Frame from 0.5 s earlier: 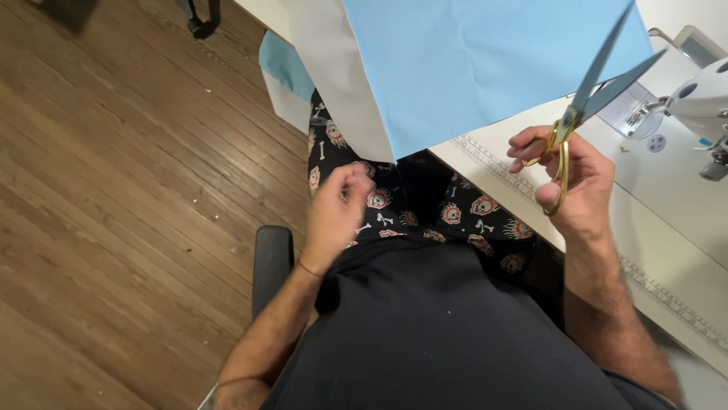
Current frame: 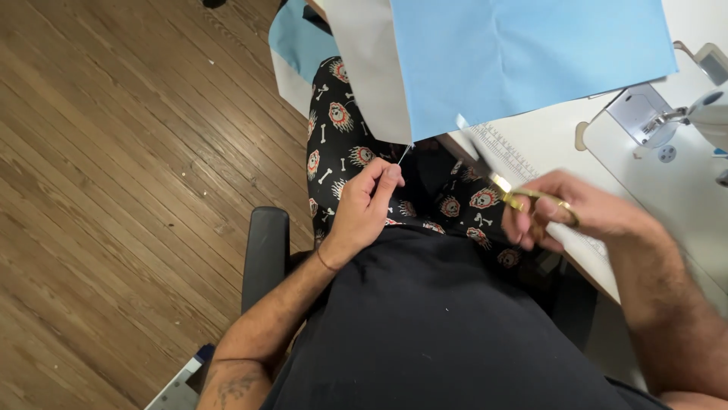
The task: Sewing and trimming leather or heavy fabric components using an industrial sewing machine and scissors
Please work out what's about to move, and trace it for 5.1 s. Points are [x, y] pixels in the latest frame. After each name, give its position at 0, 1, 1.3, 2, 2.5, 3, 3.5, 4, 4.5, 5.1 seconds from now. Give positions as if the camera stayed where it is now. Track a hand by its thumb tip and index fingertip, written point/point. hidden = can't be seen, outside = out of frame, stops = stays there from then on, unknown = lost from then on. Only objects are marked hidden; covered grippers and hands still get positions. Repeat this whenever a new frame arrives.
gold-handled scissors: [503, 188] [460, 183] [548, 108] [595, 73] [605, 64] [514, 136] [577, 166] [643, 117] [606, 145] [524, 217]
light blue, grey and black sewn fabric piece: [506, 55] [506, 55] [506, 55] [506, 55] [506, 55] [506, 55] [444, 64] [477, 91] [467, 85] [451, 100]
left hand: [396, 170]/[399, 188] [232, 156]/[241, 146] [323, 115]/[298, 95] [320, 103]/[297, 81] [415, 188]/[435, 181] outside outside [589, 104]/[588, 97] [589, 108]/[578, 103] [568, 94]/[629, 83]
right hand: [542, 207]/[524, 235] [482, 221]/[451, 232] [546, 166]/[487, 120] [586, 149]/[525, 100] [616, 125]/[534, 91] [517, 207]/[468, 125] [552, 213]/[536, 174] [583, 123]/[649, 108] [585, 150]/[631, 146] [484, 243]/[505, 182]

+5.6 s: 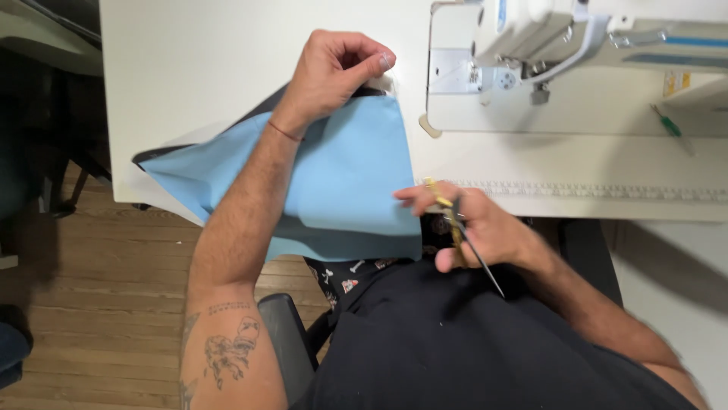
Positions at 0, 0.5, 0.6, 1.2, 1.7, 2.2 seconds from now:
gold-handled scissors: [454, 219] [494, 136] [478, 137] [444, 128] [437, 115] [485, 132]
left hand: [393, 59]/[391, 65] [395, 61]/[398, 58] [400, 61]/[402, 54] [428, 94]/[433, 90] [424, 83]/[426, 83] unknown
right hand: [443, 268]/[417, 214] [479, 189]/[524, 172] [471, 188]/[516, 157] [431, 169]/[484, 147] [432, 142]/[487, 142] [462, 169]/[509, 177]

